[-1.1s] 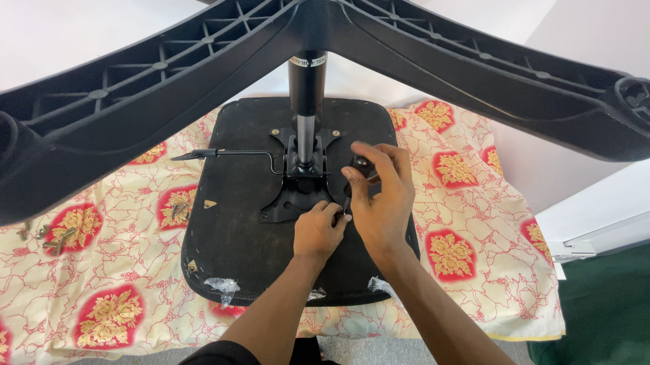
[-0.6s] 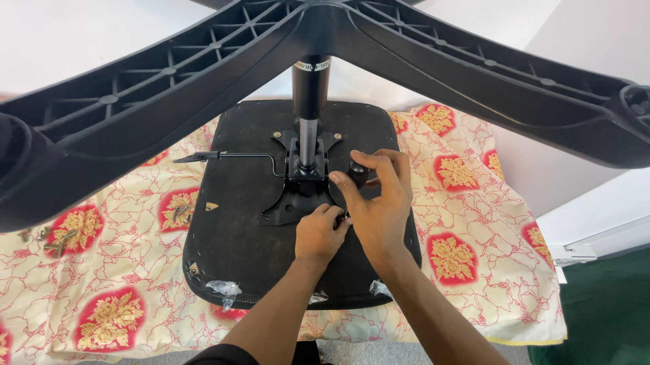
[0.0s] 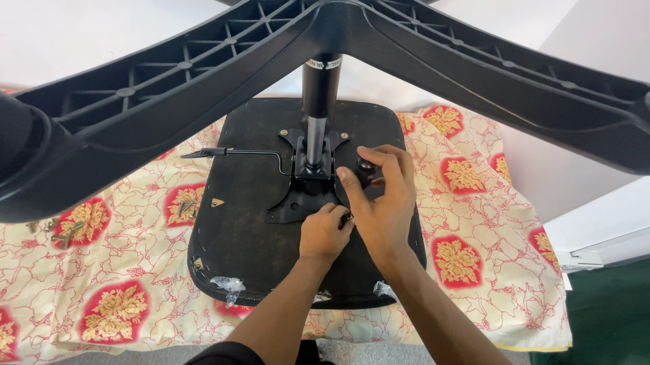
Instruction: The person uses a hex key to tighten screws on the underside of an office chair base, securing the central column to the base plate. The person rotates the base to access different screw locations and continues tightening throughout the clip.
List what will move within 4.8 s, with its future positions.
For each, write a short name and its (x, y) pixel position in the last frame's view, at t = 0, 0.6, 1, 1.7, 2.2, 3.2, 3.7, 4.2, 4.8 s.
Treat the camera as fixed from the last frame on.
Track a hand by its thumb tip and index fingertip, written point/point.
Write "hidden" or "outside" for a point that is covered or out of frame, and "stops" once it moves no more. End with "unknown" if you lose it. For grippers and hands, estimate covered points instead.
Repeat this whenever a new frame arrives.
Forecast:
right hand: (343, 171)/(361, 154) (355, 173)/(369, 149) (359, 172)/(368, 153) (363, 173)/(370, 146) (347, 177)/(365, 160) (366, 168)/(373, 150) (376, 169)/(382, 148) (355, 173)/(362, 155) (353, 164)/(367, 143)

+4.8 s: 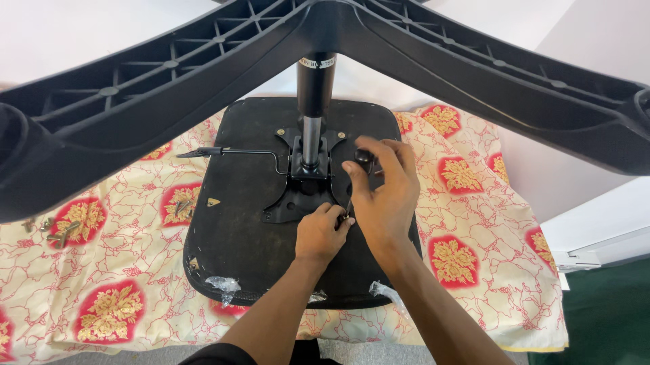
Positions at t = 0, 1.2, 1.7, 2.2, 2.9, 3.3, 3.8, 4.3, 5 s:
right hand: (347, 165)/(360, 143) (352, 169)/(364, 153) (348, 168)/(365, 157) (342, 173)/(362, 153) (342, 170)/(360, 150) (343, 174)/(358, 149) (360, 170)/(371, 143) (350, 171)/(370, 148) (360, 169)/(369, 141)

